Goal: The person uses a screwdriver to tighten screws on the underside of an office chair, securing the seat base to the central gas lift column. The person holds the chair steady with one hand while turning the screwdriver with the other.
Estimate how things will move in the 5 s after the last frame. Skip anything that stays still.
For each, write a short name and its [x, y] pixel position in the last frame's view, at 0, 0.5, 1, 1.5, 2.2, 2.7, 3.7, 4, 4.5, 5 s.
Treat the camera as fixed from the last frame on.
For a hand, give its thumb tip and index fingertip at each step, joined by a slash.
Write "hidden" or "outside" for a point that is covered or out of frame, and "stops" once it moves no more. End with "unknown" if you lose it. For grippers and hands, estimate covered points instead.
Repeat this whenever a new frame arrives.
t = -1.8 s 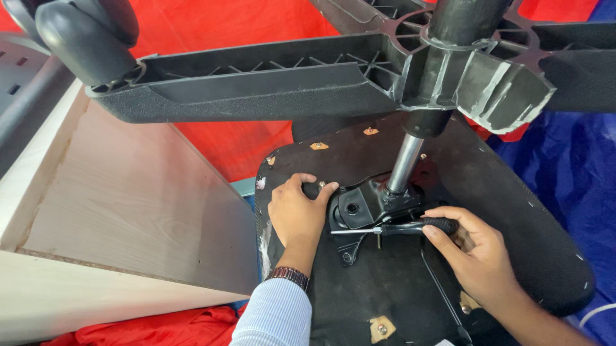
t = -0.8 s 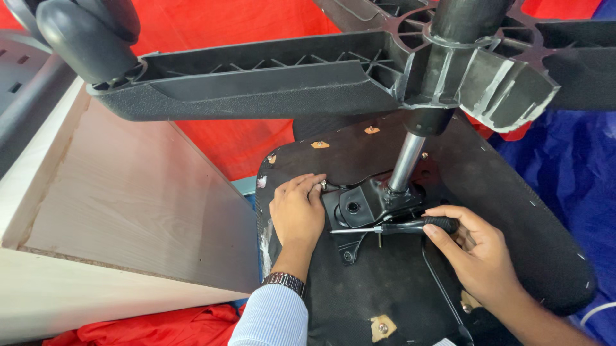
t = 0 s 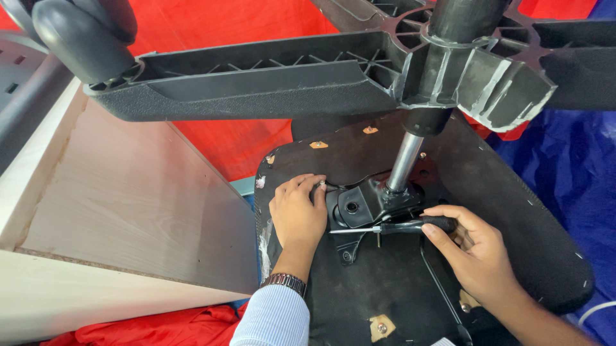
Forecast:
left hand: [323, 188]/[323, 181] [334, 189]/[315, 178] [330, 184]/[318, 190] [324, 186]/[322, 179] [329, 186]/[317, 171] [330, 183]/[319, 188] [327, 181]/[322, 187] [331, 176]/[319, 187] [327, 182]/[323, 174] [333, 177]/[317, 187]

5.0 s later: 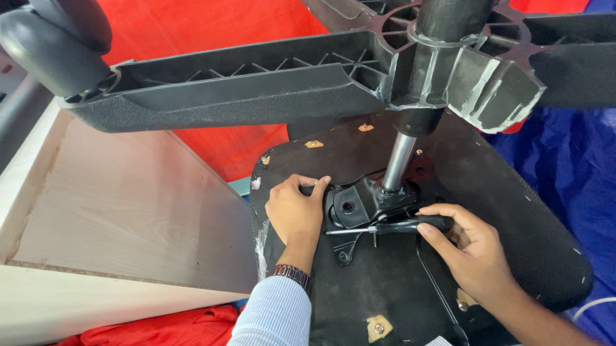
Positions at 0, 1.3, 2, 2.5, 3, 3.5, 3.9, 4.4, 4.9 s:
black-handled screwdriver: [398, 228] [399, 231] [397, 230] [398, 230] [398, 228] [417, 227] [474, 201] [475, 175] [477, 180]
silver screw: [317, 182] [317, 186] [317, 184] [317, 184] [317, 183] [315, 183] [382, 229] [401, 232] hidden
left hand: [328, 179]/[312, 189] [330, 186]/[312, 189] [325, 182]/[315, 188] [334, 186]/[308, 182] [316, 178]/[309, 183] [312, 181]/[311, 175] [389, 236]/[381, 219] [408, 237]/[401, 229] [401, 214]/[386, 195]
right hand: [422, 231]/[418, 216] [422, 235]/[418, 219] [422, 233]/[418, 217] [422, 233]/[418, 216] [422, 231]/[417, 216] [461, 209]/[452, 199] [529, 189]/[507, 185] [534, 182]/[518, 186] [532, 179]/[517, 184]

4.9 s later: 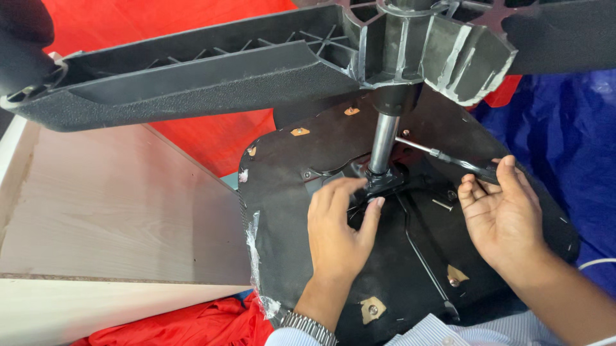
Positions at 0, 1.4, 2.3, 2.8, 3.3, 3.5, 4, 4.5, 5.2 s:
black-handled screwdriver: [457, 161] [438, 121] [436, 121] [433, 121] [425, 121] [425, 120] [446, 118] [436, 116] [434, 111]
left hand: [379, 201]/[363, 183] [397, 186]/[358, 151] stops
right hand: [511, 157]/[496, 162] [445, 115]/[452, 103] [432, 124]/[442, 107] [436, 118]/[443, 107] [429, 117]/[432, 101] [437, 113]/[432, 98] [474, 101]/[480, 86] [458, 100]/[458, 85] [462, 93]/[460, 84]

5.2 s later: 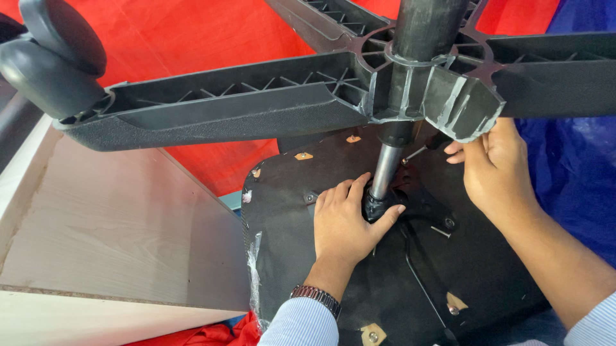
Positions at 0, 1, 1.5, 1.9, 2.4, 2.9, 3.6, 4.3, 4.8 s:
right hand: [464, 127]/[462, 118] [436, 140]/[443, 128] [434, 142]/[443, 128] [441, 138]/[444, 124] [455, 130]/[454, 121] [455, 130]/[458, 119] [452, 129]/[452, 127] [450, 133]/[460, 123] [463, 128]/[469, 125]

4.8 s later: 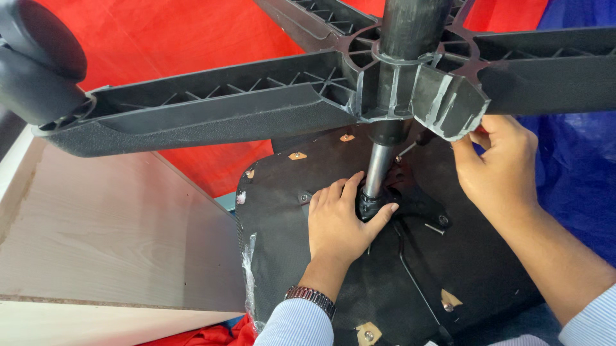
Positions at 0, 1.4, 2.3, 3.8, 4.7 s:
right hand: [452, 125]/[458, 122] [455, 129]/[460, 123] [434, 134]/[441, 118] [442, 124]/[441, 125] [435, 141]/[438, 126]

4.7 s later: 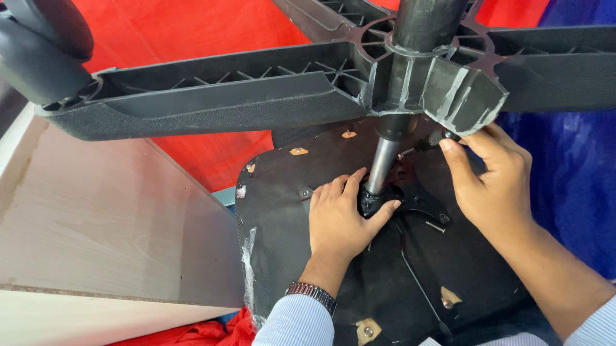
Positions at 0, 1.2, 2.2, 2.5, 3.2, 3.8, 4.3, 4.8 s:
black-handled screwdriver: [430, 141] [454, 144] [464, 177] [468, 160] [446, 144] [428, 138] [421, 136] [419, 131]
left hand: [397, 206]/[360, 171] [398, 207]/[361, 170] [390, 228]/[356, 170] [391, 227]/[355, 172] stops
right hand: [445, 139]/[448, 123] [483, 144]/[487, 131] [513, 189]/[512, 187] [504, 167]/[510, 155] [469, 143]/[481, 122] [445, 132]/[454, 109] [435, 126]/[446, 105] [433, 120]/[431, 110]

